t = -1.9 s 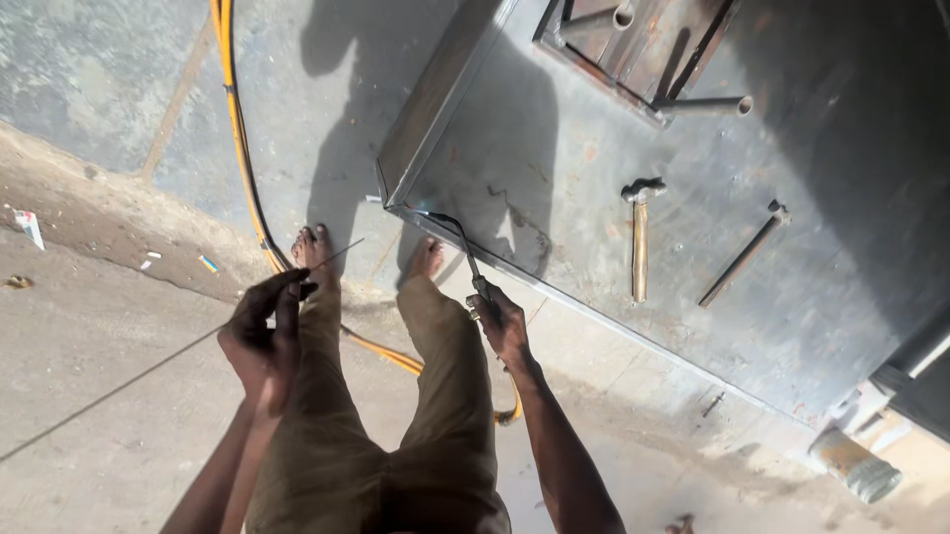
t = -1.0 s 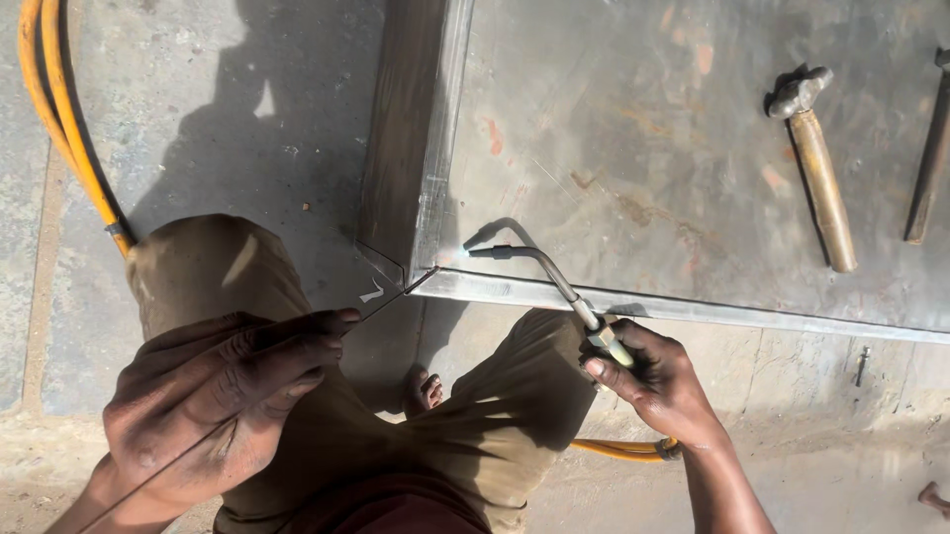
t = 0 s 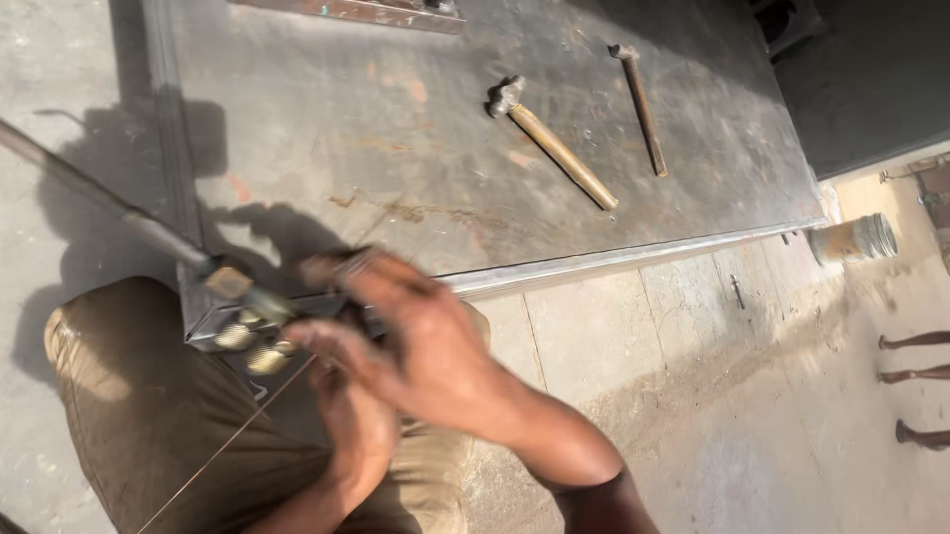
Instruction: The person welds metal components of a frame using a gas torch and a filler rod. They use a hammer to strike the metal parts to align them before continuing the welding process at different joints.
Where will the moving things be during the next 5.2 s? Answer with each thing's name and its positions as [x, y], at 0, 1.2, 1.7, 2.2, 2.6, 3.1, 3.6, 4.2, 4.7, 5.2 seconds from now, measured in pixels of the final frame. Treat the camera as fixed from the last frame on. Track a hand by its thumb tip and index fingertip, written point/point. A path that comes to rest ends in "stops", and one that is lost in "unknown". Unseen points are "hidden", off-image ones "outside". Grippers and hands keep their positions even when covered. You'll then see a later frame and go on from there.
gas welding torch with brass handle: [223, 279] outside outside outside outside outside [332, 285] [368, 322] stops
thin metal filler rod: [230, 441] outside outside outside outside outside outside outside outside outside
ball-peen hammer with light wooden handle: [554, 145] [346, 362] [268, 237] [232, 386] [315, 382] [393, 194] stops
left hand: [346, 326]/[384, 294] outside outside outside outside [121, 473]/[161, 427] [205, 446]/[254, 424] [2, 474]/outside [20, 478]/[15, 466] [24, 470]/[19, 461]
right hand: [321, 343]/[327, 290] [323, 402]/[280, 349] [274, 271]/[265, 220] [203, 400]/[89, 462] [302, 392]/[228, 413] [287, 309]/[268, 257] [372, 356]/[360, 336] [382, 361]/[391, 356] stops

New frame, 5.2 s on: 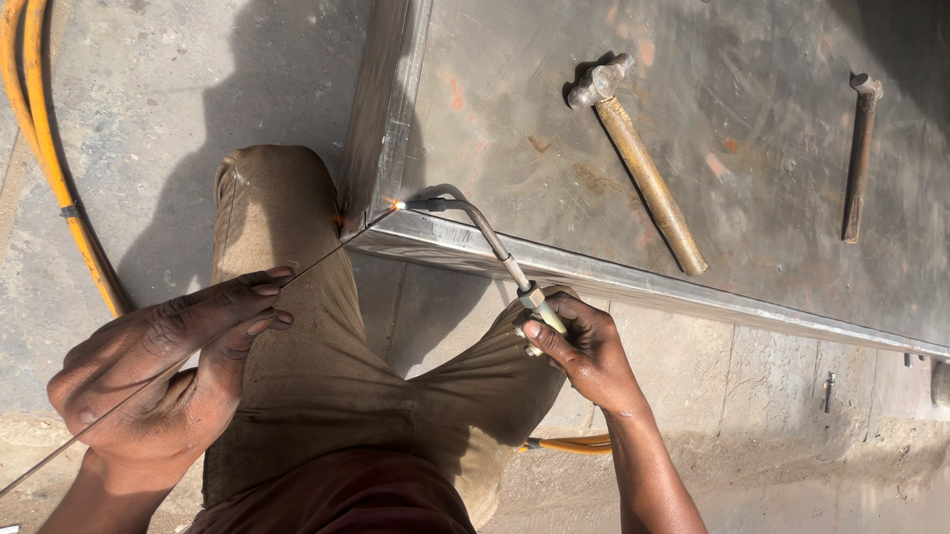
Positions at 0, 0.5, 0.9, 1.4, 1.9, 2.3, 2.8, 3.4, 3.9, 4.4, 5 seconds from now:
thin metal filler rod: [197, 352] [201, 348] [201, 350] [202, 350] [203, 345] stops
left hand: [255, 303]/[254, 293] [261, 302]/[259, 289] [266, 305]/[264, 293] [272, 301]/[270, 285] [266, 296]/[267, 280] [265, 299]/[267, 283] [265, 297]/[266, 282] [266, 291]/[268, 278] stops

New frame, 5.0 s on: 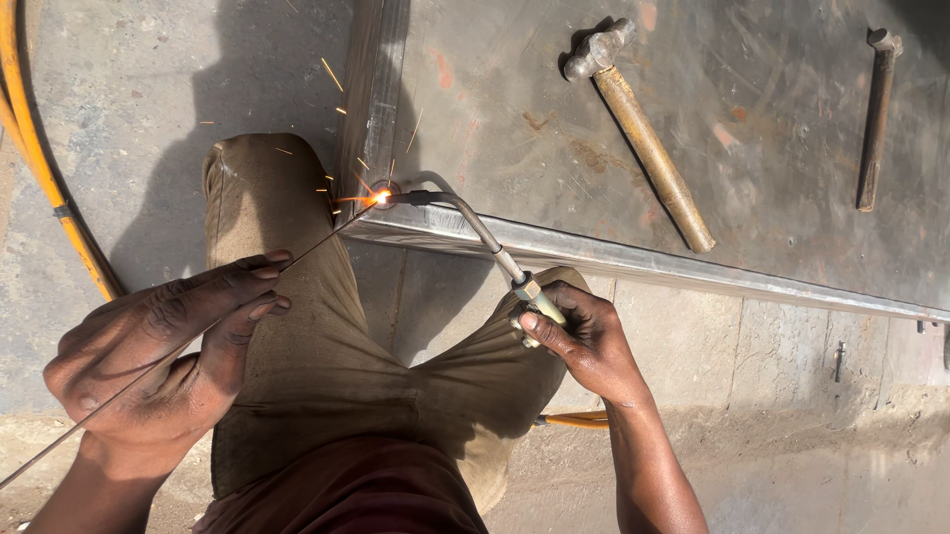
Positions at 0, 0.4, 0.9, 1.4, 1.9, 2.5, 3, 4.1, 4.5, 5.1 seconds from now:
thin metal filler rod: [190, 341] [190, 340] [186, 341] [185, 341] [185, 340] [185, 339] [184, 344] [159, 370] [171, 354] [167, 366]
left hand: [254, 286]/[251, 273] [260, 288]/[257, 275] [255, 284]/[256, 270] [261, 286]/[262, 273] [268, 283]/[264, 271] [268, 275]/[267, 259] [268, 275]/[272, 261] [242, 316]/[236, 318] [267, 275]/[267, 259] [274, 282]/[279, 269]

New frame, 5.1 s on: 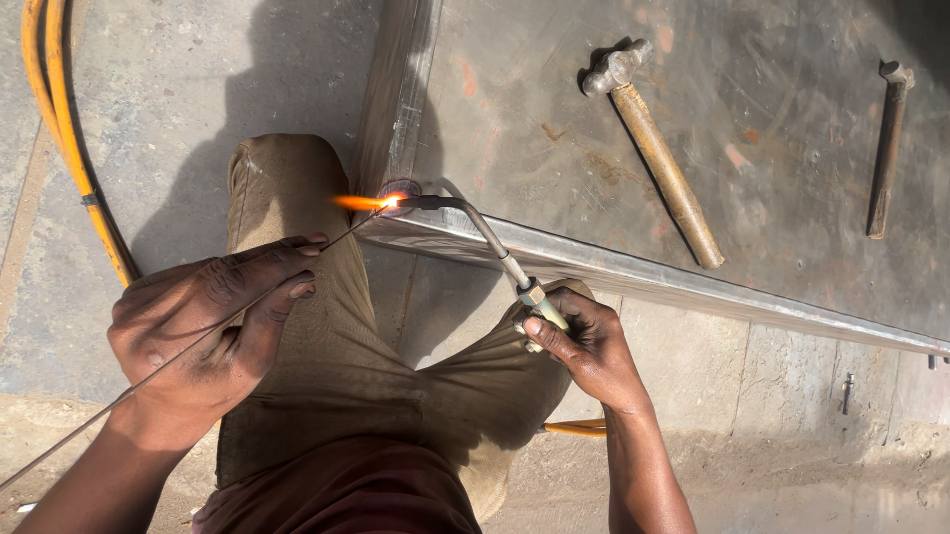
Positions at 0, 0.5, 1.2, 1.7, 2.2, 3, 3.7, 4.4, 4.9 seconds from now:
left hand: [298, 271]/[304, 258] [299, 269]/[298, 250] [314, 277]/[313, 258] [267, 311]/[239, 294] [269, 311]/[256, 311] [270, 304]/[260, 284] [276, 299]/[265, 281] [281, 302]/[267, 281] [283, 291]/[270, 276]

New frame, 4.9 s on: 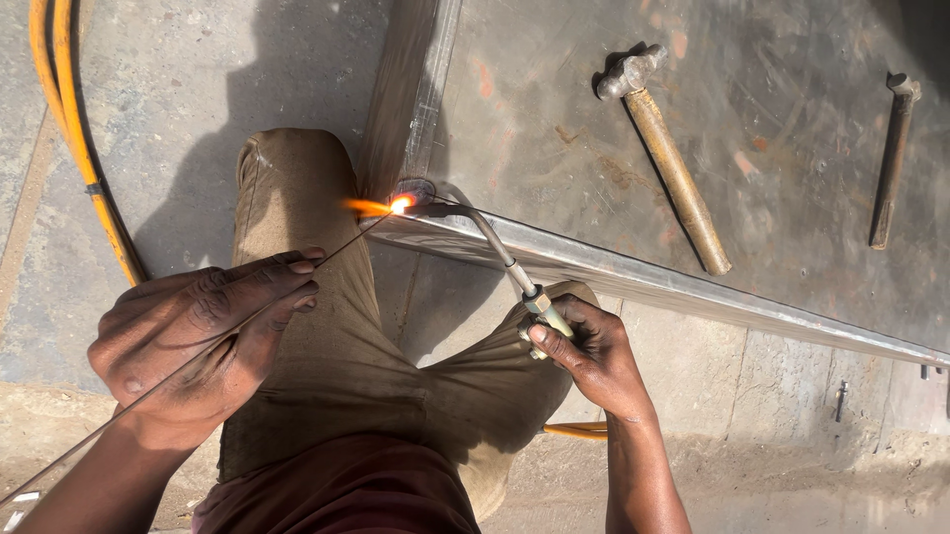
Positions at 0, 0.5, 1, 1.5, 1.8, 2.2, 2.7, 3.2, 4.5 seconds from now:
gas welding torch with brass handle: [530, 292] [532, 296] [535, 299] [537, 350] [523, 353] [519, 356] stops
thin metal filler rod: [200, 353] [188, 362] [185, 360] [224, 351] [222, 345] [218, 330] [216, 331] [188, 329] [181, 331]
left hand: [300, 287]/[288, 272] [300, 295]/[288, 275] [303, 289]/[291, 263] [284, 302]/[278, 280] [281, 303]/[270, 281] [276, 296]/[263, 276] [277, 296]/[271, 272] [266, 287]/[255, 265] [269, 280]/[265, 252]
right hand: [532, 331]/[536, 326] [533, 335]/[539, 334] [533, 339]/[541, 336] [509, 403]/[539, 366] [494, 402]/[528, 366] [485, 403]/[523, 369] stops

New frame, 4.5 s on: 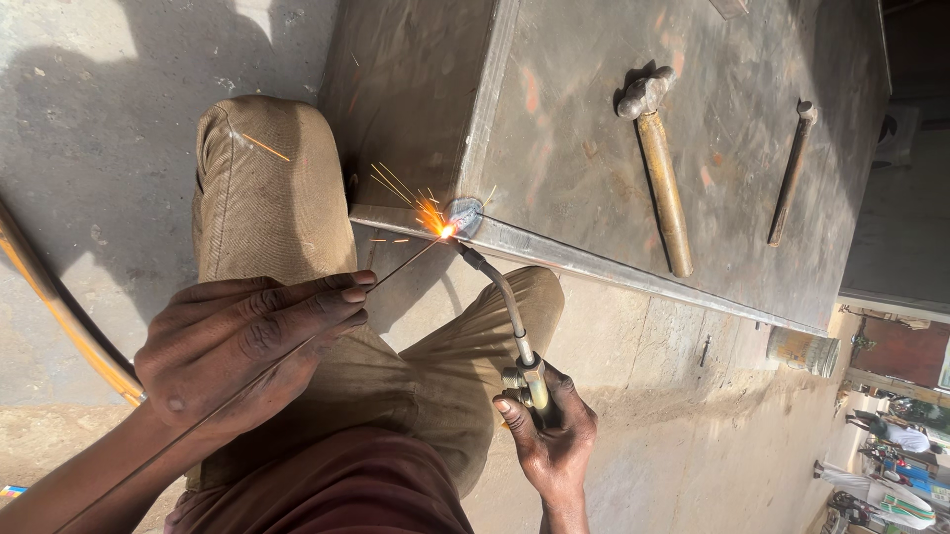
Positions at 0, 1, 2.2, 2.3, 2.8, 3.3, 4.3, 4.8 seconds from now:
gas welding torch with brass handle: [525, 353] [526, 351] [540, 339] [535, 340] [578, 312] [233, 436] [10, 401] outside
thin metal filler rod: [252, 384] [247, 382] [275, 372] [278, 375] [523, 356] [349, 381] [139, 345] [118, 346]
ball-peen hammer with light wooden handle: [662, 175] [662, 175] [662, 175] [662, 175] [662, 175] [657, 176] [563, 264] [533, 297]
left hand: [332, 315]/[341, 292] [339, 317]/[330, 287] [359, 327]/[341, 295] [353, 317]/[338, 296] [544, 363]/[561, 328] [327, 398]/[408, 289] [90, 368]/[203, 271] [73, 361]/[186, 271]
right hand: [499, 400]/[527, 365] [498, 399]/[529, 361] [517, 391]/[539, 355] [514, 392]/[538, 355] [543, 397]/[577, 322] [661, 172]/[681, 153] [571, 290]/[542, 275] [527, 332]/[492, 332]

